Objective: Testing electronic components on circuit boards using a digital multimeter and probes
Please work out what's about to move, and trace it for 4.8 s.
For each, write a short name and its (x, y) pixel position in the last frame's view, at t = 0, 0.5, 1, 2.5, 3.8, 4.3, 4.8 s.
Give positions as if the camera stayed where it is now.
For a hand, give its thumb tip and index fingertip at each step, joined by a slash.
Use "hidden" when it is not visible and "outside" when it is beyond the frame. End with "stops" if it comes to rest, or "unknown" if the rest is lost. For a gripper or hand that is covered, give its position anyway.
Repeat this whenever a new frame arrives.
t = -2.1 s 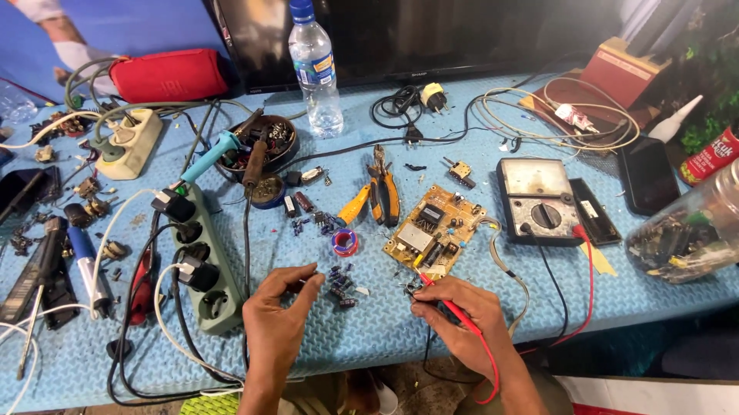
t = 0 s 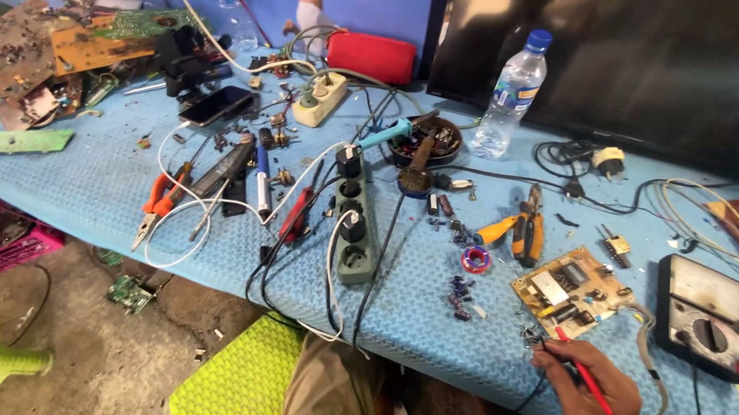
red multimeter probe: (584, 372) (582, 371) (581, 373) (592, 376) (583, 378) (613, 401) (595, 388)
black multimeter probe: (547, 350) (546, 349) (542, 347) (556, 349) (543, 353) (532, 350) (531, 353)
right hand: (536, 354)/(544, 343) (536, 352)/(545, 342) (534, 359)/(539, 347) (546, 357)/(552, 347) (541, 362)/(546, 349) (575, 374)/(558, 346) (568, 374)/(563, 359)

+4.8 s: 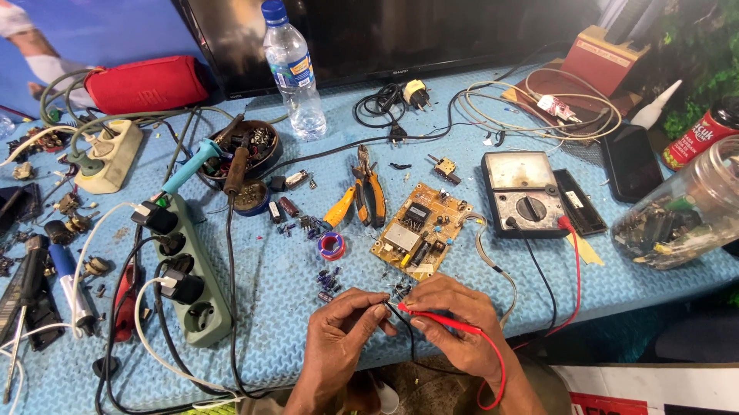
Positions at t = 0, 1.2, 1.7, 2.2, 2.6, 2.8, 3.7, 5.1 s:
small electronic component: (388, 301) (389, 304) (389, 304) (389, 308) (389, 307) (390, 307) (390, 308) (372, 299)
left hand: (382, 308)/(389, 301) (384, 311)/(390, 301) (384, 311)/(391, 302) (384, 311)/(391, 302) (384, 311)/(391, 302) (384, 311)/(390, 304) (386, 315)/(392, 301) (369, 307)/(375, 294)

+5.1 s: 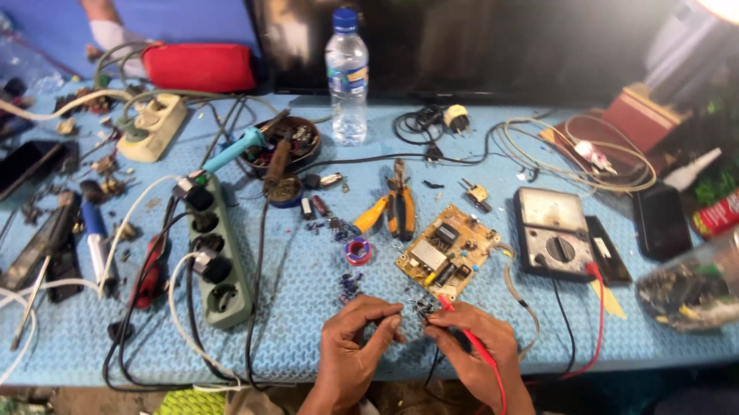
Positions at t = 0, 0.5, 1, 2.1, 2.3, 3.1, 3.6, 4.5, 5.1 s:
red multimeter probe: (468, 334) (465, 325) (461, 320) (464, 331) (464, 328) (481, 334) (476, 341) (469, 347) (464, 340)
black multimeter probe: (431, 323) (426, 316) (427, 313) (429, 319) (429, 315) (441, 325) (436, 335) (434, 341) (424, 326)
small electronic component: (401, 311) (333, 269) hidden hidden hidden hidden hidden hidden hidden
small dark capacitor: hidden hidden hidden hidden (314, 246) (409, 329) (417, 336) (416, 336) (408, 324)
left hand: (397, 320)/(404, 307) (335, 288)/(327, 263) (313, 317)/(315, 310) (304, 236)/(305, 234) (322, 244)/(321, 237) (409, 338)/(407, 323) (416, 347)/(414, 336) (413, 344)/(411, 338) (407, 336)/(409, 317)
right hand: (426, 334)/(431, 320) (426, 324)/(431, 312) (425, 323)/(426, 308) (426, 328)/(427, 312) (427, 328)/(430, 313) (436, 336)/(445, 322) (431, 343)/(439, 328) (433, 345)/(436, 337) (425, 337)/(429, 330)

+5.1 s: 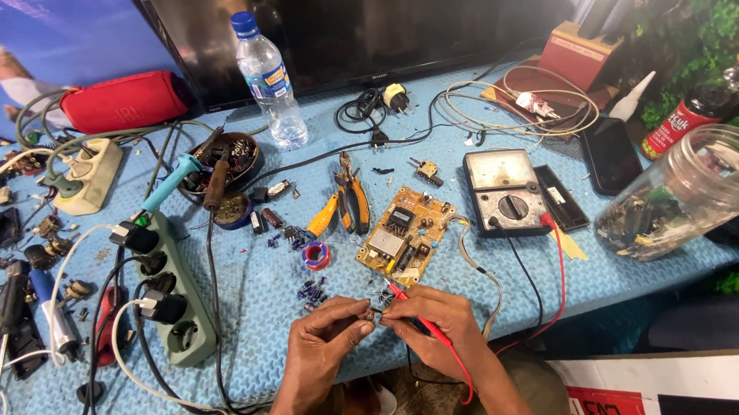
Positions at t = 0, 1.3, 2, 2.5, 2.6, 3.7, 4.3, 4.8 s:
red multimeter probe: (421, 318) (427, 331) (416, 334) (417, 333) (416, 333) (416, 315) (419, 306) (425, 220)
left hand: (371, 326)/(371, 306) (364, 316)/(367, 306) (367, 317)/(369, 308) (366, 318)/(368, 308) (365, 319)/(367, 307) (363, 320)/(362, 309) (305, 293)/(302, 279) (263, 284)/(260, 265)
right hand: (384, 323)/(384, 316) (396, 326)/(377, 309) (388, 335)/(380, 325) (391, 332)/(381, 328) (391, 332)/(381, 327) (379, 322)/(377, 309) (382, 318)/(380, 302) (399, 195)/(399, 189)

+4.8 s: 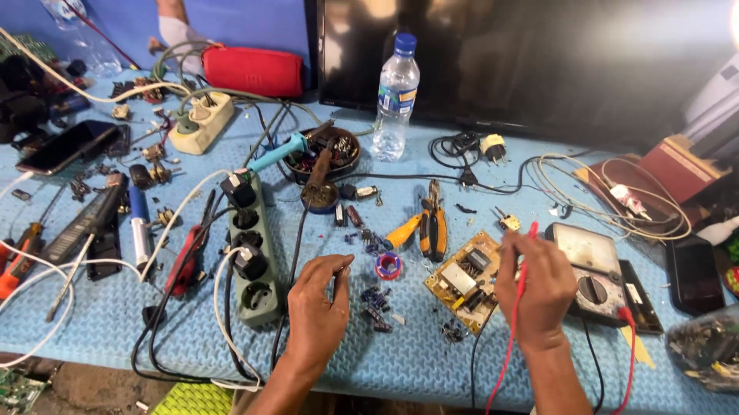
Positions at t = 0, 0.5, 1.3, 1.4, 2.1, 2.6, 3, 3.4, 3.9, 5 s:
red multimeter probe: (524, 271) (518, 279) (521, 282) (521, 290) (517, 344) (498, 395) (492, 392) (488, 392) stops
black multimeter probe: hidden hidden hidden hidden (490, 328) (463, 364) (459, 362) (450, 363) (448, 369) (445, 375)
small dark capacitor: hidden hidden (349, 231) (351, 226) (395, 334) (436, 361) (439, 368) (437, 366) (436, 362) (437, 368)
left hand: (346, 274)/(350, 256) (338, 248)/(349, 229) (354, 236)/(348, 221) (353, 228)/(349, 217) (391, 347)/(390, 328) (431, 373)/(437, 357) (427, 377)/(436, 356) (426, 373)/(437, 359) (436, 375)/(436, 356) (435, 380)/(439, 362)
right hand: (504, 239)/(509, 234) (506, 251)/(506, 247) (514, 258)/(508, 253) (514, 262)/(508, 258) (487, 328)/(493, 322) (461, 382)/(463, 365) (458, 379)/(459, 363) (453, 376)/(456, 364) (451, 381)/(456, 369) (448, 387)/(455, 377)

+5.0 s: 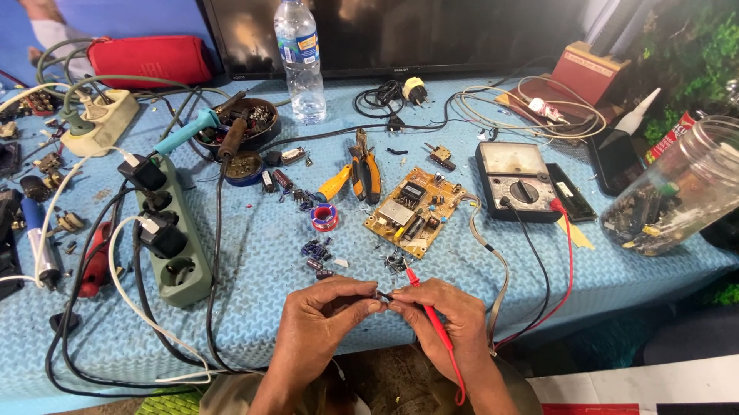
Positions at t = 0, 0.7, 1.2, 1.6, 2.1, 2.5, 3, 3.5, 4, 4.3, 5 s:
black multimeter probe: (386, 297) (387, 300) (385, 295) (387, 282) (382, 286) hidden hidden hidden hidden hidden hidden
small dark capacitor: (378, 294) (374, 289) (374, 283) (376, 265) (374, 274) stops
left hand: (377, 306)/(379, 289) (375, 299)/(377, 290) (374, 293)/(374, 284) (375, 276)/(374, 267) (375, 282)/(375, 274) (374, 283)/(376, 275) (372, 286)/(375, 274) (372, 287)/(373, 277) stops
right hand: (391, 309)/(393, 295) (415, 303)/(401, 277) (404, 301)/(396, 284) (405, 292)/(410, 279) (391, 297)/(393, 288) (391, 294)/(392, 285) (394, 296)/(394, 284) stops

